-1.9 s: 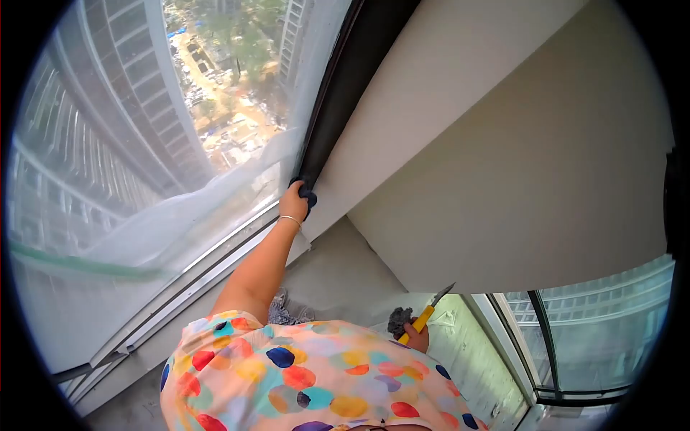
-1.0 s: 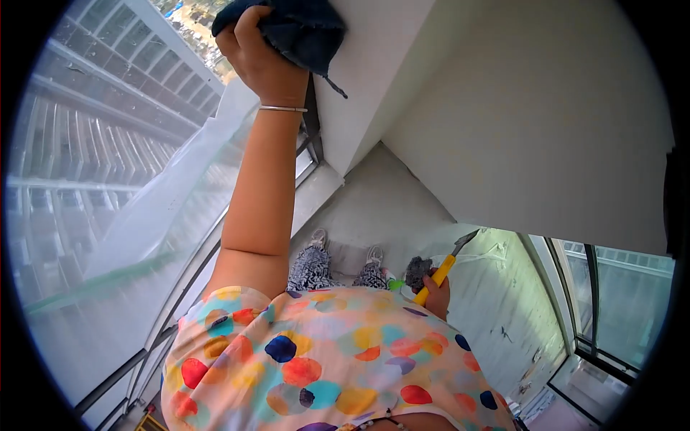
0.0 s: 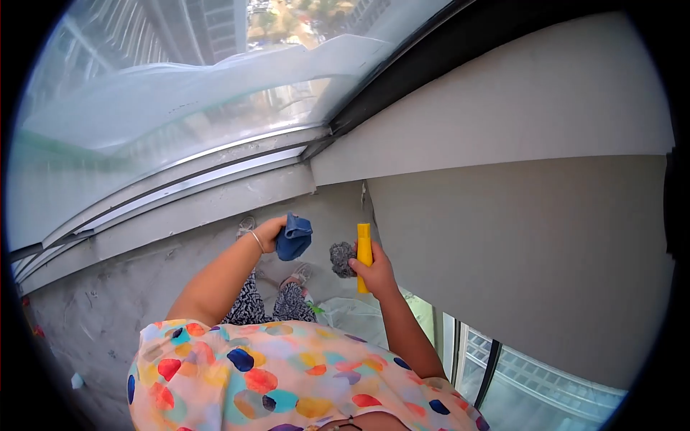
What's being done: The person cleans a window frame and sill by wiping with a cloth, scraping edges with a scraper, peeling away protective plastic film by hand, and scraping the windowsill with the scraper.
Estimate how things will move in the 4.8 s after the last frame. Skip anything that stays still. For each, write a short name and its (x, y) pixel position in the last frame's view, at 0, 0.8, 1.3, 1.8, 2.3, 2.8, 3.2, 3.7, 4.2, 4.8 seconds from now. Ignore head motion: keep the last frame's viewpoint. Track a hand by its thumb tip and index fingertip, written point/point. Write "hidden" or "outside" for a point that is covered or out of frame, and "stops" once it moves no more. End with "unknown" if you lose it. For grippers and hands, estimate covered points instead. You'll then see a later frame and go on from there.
blue cloth: (293, 237) (283, 272) (267, 272) (278, 274) (288, 246) (286, 251) (283, 251) (282, 243) (277, 231) (294, 238)
yellow-handled scraper: (364, 239) (348, 177) (354, 166) (348, 164) (324, 184) (292, 233) (305, 232) (369, 177) (362, 166) (352, 164)
steel wool scrubber: (343, 259) (304, 248) (281, 247) (293, 248) (305, 225) (301, 225) (299, 225) (297, 225) (292, 222) (305, 241)
left hand: (297, 221)/(301, 221) (291, 257)/(298, 236) (260, 236)/(274, 243) (278, 243)/(284, 245) (302, 219)/(293, 215) (297, 225)/(292, 208) (303, 220)/(300, 208) (291, 220)/(290, 222) (289, 219)/(290, 217) (307, 233)/(309, 231)
right hand: (351, 261)/(358, 245) (343, 184)/(343, 178) (349, 164)/(350, 160) (341, 162)/(342, 165) (322, 182)/(322, 184) (287, 238)/(300, 217) (299, 230)/(301, 198) (346, 160)/(356, 153) (347, 151)/(353, 150) (339, 152)/(346, 149)

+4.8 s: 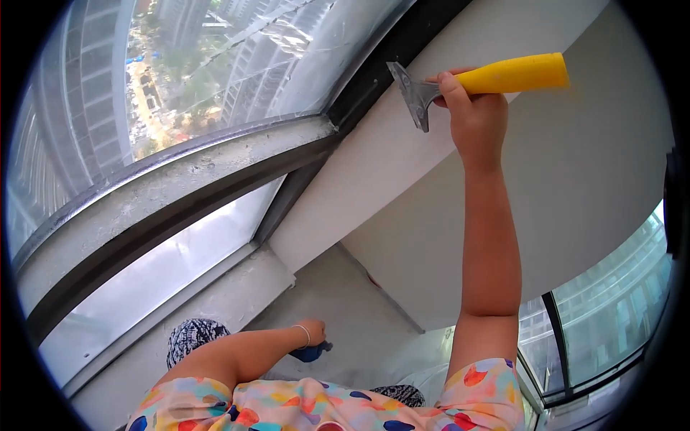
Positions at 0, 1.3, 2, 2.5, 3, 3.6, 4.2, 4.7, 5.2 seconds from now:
blue cloth: (308, 351) (340, 324) (340, 323) (339, 323) (339, 323) (339, 322) (340, 322) (339, 323) (344, 308)
yellow-handled scraper: (480, 82) (451, 102) (473, 99) (471, 97) (463, 109) (457, 111) (459, 111) (456, 115) (473, 141)
left hand: (323, 334)/(321, 331) (347, 307)/(347, 314) (346, 308)/(347, 314) (346, 307)/(346, 313) (345, 308)/(346, 313) (345, 307)/(346, 313) (346, 307)/(346, 312) (345, 307)/(345, 312) (354, 284)/(356, 287)
right hand: (447, 72)/(445, 74) (418, 99)/(420, 102) (432, 94)/(429, 97) (434, 92)/(432, 95) (427, 101)/(428, 104) (421, 104)/(424, 106) (418, 94)/(426, 95) (412, 98)/(422, 100) (428, 129)/(433, 127)

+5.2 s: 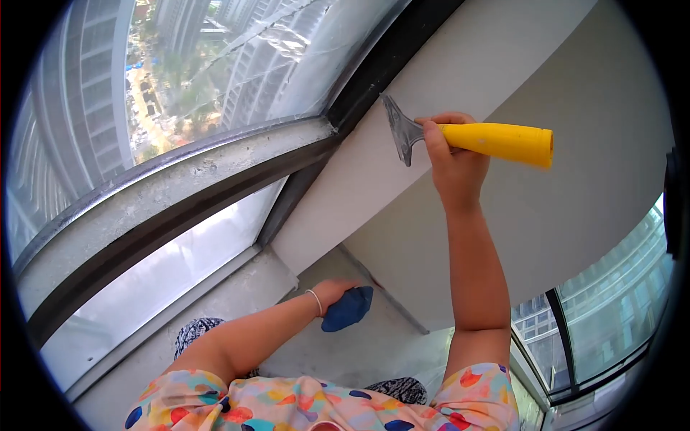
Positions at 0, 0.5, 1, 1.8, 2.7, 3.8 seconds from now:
blue cloth: (347, 308) (413, 246) (399, 274) (408, 271) (407, 270) (400, 271)
yellow-handled scraper: (470, 137) (448, 263) (423, 277) (431, 275) (430, 274) (423, 274)
left hand: (357, 284)/(359, 287) (422, 206)/(424, 208) (387, 107)/(384, 93) (365, 93)/(362, 92) (351, 137)/(345, 135) (362, 98)/(360, 91)
right hand: (425, 126)/(430, 124) (419, 263)/(430, 247) (409, 274)/(410, 263) (417, 271)/(419, 263) (418, 270)/(418, 262) (410, 273)/(410, 262)

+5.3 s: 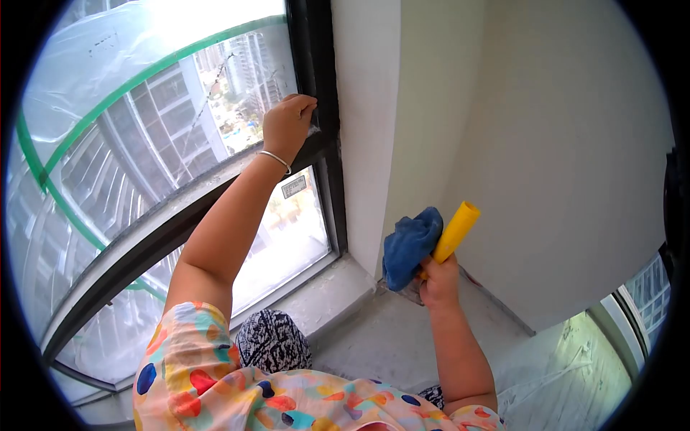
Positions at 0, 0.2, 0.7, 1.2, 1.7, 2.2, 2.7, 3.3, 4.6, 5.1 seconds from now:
blue cloth: (411, 248) (409, 247) (408, 246) (405, 246) (407, 247) (405, 247) (403, 247) (400, 249) (347, 283) (353, 282)
yellow-handled scraper: (444, 248) (444, 247) (442, 247) (439, 246) (439, 246) (438, 246) (436, 247) (432, 249) (357, 238) (317, 170)
left hand: (312, 102)/(311, 97) (312, 91)/(311, 87) (308, 82)/(307, 80) (311, 112)/(312, 110) (312, 110)/(313, 106) (313, 111)/(312, 108) (313, 112)/(313, 108) (316, 121)/(316, 115) (351, 290)/(356, 283) (351, 303)/(354, 292)
right hand: (421, 246)/(425, 239) (419, 246)/(425, 239) (419, 246)/(424, 238) (414, 242)/(421, 236) (415, 242)/(421, 236) (414, 245)/(421, 238) (411, 247)/(419, 239) (409, 247)/(416, 238) (337, 255)/(347, 233) (307, 179)/(305, 160)

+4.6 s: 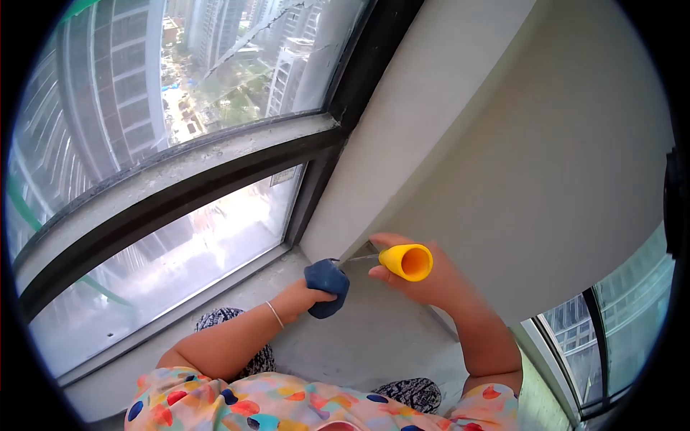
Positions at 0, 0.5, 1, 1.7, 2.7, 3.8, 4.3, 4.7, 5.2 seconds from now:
blue cloth: (327, 288) (336, 288) (340, 291) (342, 295) (345, 301) (336, 325) (331, 318) (322, 303) (324, 314)
yellow-handled scraper: (395, 259) (327, 172) (343, 139) (340, 129) (339, 159) (344, 146) (365, 215) (348, 222) (351, 203)
left hand: (334, 296)/(333, 287) (337, 309)/(334, 297) (339, 313)/(341, 296) (342, 316)/(344, 293) (344, 319)/(343, 299) (348, 306)/(343, 314) (344, 304)/(336, 307) (323, 281)/(329, 286) (322, 293)/(328, 297)
right hand: (376, 274)/(379, 251) (363, 192)/(351, 165) (369, 143)/(366, 113) (359, 124)/(359, 107) (362, 158)/(362, 129) (378, 159)/(373, 118) (401, 219)/(377, 204) (325, 211)/(340, 189) (334, 174)/(337, 165)

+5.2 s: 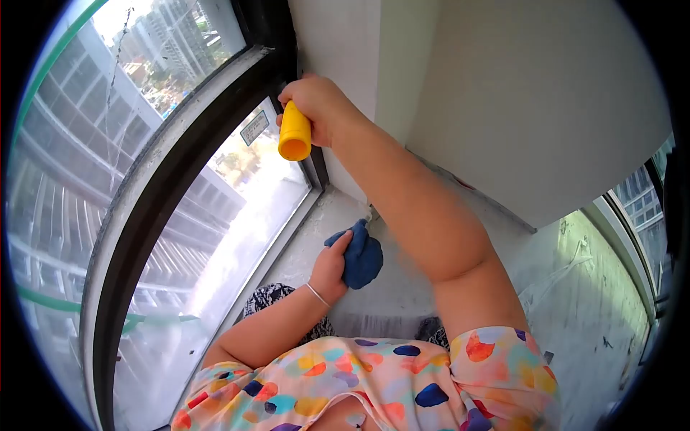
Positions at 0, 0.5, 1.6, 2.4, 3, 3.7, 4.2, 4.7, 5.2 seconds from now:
blue cloth: (360, 256) (361, 253) (351, 263) (389, 260) (348, 249) (297, 261) (298, 260) (304, 265) (310, 264)
yellow-handled scraper: (295, 123) (279, 116) (425, 260) (423, 273) stops
spray bottle with green trigger: hidden hidden hidden (483, 348) (421, 235) (354, 229) (360, 227) (364, 210) (357, 163)
left hand: (348, 233)/(359, 235) (351, 231)/(362, 232) (337, 238)/(349, 240) (381, 234)/(397, 241) (330, 226)/(349, 227) (271, 243)/(287, 238) (272, 242)/(289, 238) (280, 244)/(295, 241) (289, 244)/(301, 241)
right hand: (281, 99)/(293, 87) (271, 89)/(291, 70) (415, 260)/(423, 241) (487, 342)/(486, 354) (411, 238)/(429, 210) (339, 220)/(346, 202) (348, 216)/(351, 206) (354, 201)/(354, 185) (342, 143)/(345, 126)

